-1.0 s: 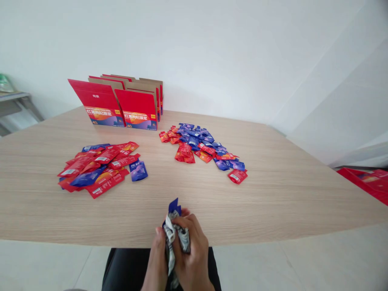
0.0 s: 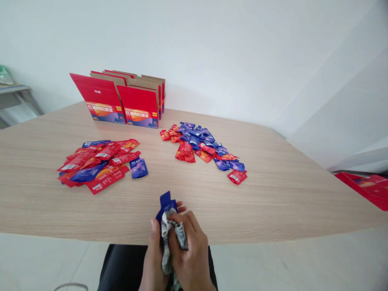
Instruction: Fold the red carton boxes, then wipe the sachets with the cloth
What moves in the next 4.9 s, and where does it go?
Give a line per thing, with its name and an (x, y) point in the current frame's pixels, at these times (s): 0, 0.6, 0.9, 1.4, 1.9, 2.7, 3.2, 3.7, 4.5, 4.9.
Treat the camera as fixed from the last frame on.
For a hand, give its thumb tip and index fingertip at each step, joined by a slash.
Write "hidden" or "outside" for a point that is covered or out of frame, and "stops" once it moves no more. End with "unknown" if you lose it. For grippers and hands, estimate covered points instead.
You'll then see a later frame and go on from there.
left hand: (156, 218)/(179, 214) (172, 231)/(170, 204) (159, 223)/(161, 209) (177, 243)/(185, 230) (166, 223)/(180, 213) (178, 233)/(187, 223) unknown
right hand: (174, 225)/(165, 220) (190, 224)/(187, 217) unknown

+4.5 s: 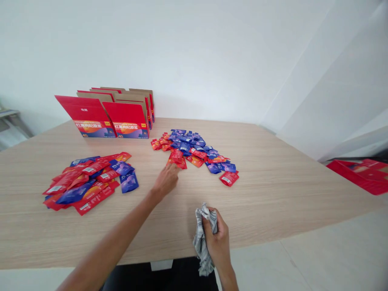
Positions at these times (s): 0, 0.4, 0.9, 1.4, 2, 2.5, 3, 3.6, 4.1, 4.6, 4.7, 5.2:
left hand: (174, 175)/(182, 172) (218, 180)/(220, 171) (206, 187)/(204, 176) (193, 209)/(194, 193) (179, 231)/(185, 212) (151, 224)/(161, 207) (148, 240)/(157, 223) (159, 258)/(166, 237) (155, 255)/(166, 228) (145, 244)/(149, 231) (141, 239)/(155, 231) (132, 240)/(151, 231)
right hand: (204, 214)/(202, 213) (222, 210)/(219, 207) (222, 210)/(218, 208) (218, 212)/(215, 211) (192, 224)/(186, 221) (167, 251)/(162, 243) (167, 253)/(162, 252) (174, 242)/(169, 241) (174, 246)/(169, 250) (195, 245)/(187, 239) (189, 247)/(180, 245) (157, 263)/(154, 261)

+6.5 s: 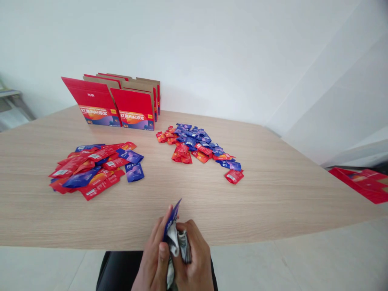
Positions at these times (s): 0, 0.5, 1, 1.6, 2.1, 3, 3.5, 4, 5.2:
left hand: (165, 239)/(172, 215) (156, 243)/(164, 222) (156, 239)/(166, 231) (132, 226)/(150, 204) (123, 164)/(112, 160) (150, 165)/(156, 161) (225, 180)/(223, 173) (233, 192)/(223, 177) (167, 257)/(171, 219)
right hand: (176, 241)/(171, 234) (170, 247)/(167, 243) (166, 249)/(162, 247) (185, 229)/(182, 238) (202, 210)/(199, 211) (202, 207)/(196, 210) (216, 223)/(209, 218) (247, 223)/(244, 221) (174, 237)/(170, 236)

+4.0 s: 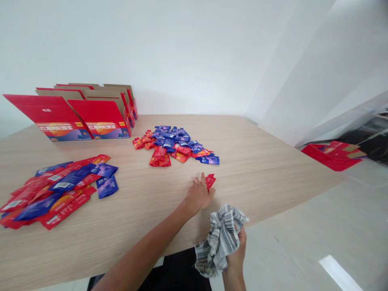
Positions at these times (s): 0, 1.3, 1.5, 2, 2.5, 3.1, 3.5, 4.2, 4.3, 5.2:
left hand: (211, 188)/(202, 174) (136, 275)/(144, 232) (135, 270)/(144, 227) (132, 281)/(143, 233) unknown
right hand: (222, 217)/(222, 215) (143, 251)/(140, 251) (142, 251)/(138, 248) (146, 256)/(159, 228) (157, 246)/(154, 235) (175, 236)/(181, 220) (153, 261)/(147, 254) (146, 256)/(140, 252) (150, 252)/(143, 250) (141, 265)/(132, 270)

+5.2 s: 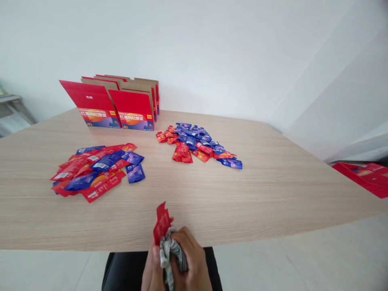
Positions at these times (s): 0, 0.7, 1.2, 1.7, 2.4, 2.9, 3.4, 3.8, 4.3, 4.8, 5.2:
right hand: (173, 250)/(166, 252) (205, 237)/(206, 224) (180, 247)/(176, 249) (175, 250)/(169, 251) (183, 240)/(178, 242) (198, 212)/(195, 206) (199, 211)/(194, 207) (200, 213)/(195, 209) (236, 204)/(230, 201) stops

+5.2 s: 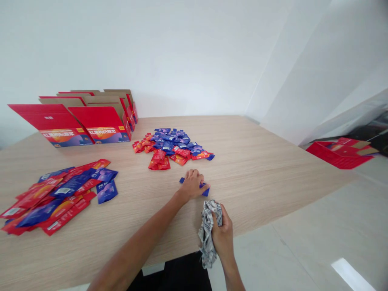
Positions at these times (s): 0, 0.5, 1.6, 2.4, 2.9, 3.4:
left hand: (208, 185)/(203, 184) (180, 207)/(196, 201) (160, 220)/(164, 200) (138, 254)/(148, 222) (133, 254)/(144, 219) unknown
right hand: (210, 208)/(207, 205) (211, 208)/(209, 203) (194, 220)/(197, 212) (145, 249)/(145, 246) (141, 255)/(144, 254) (136, 257)/(137, 259)

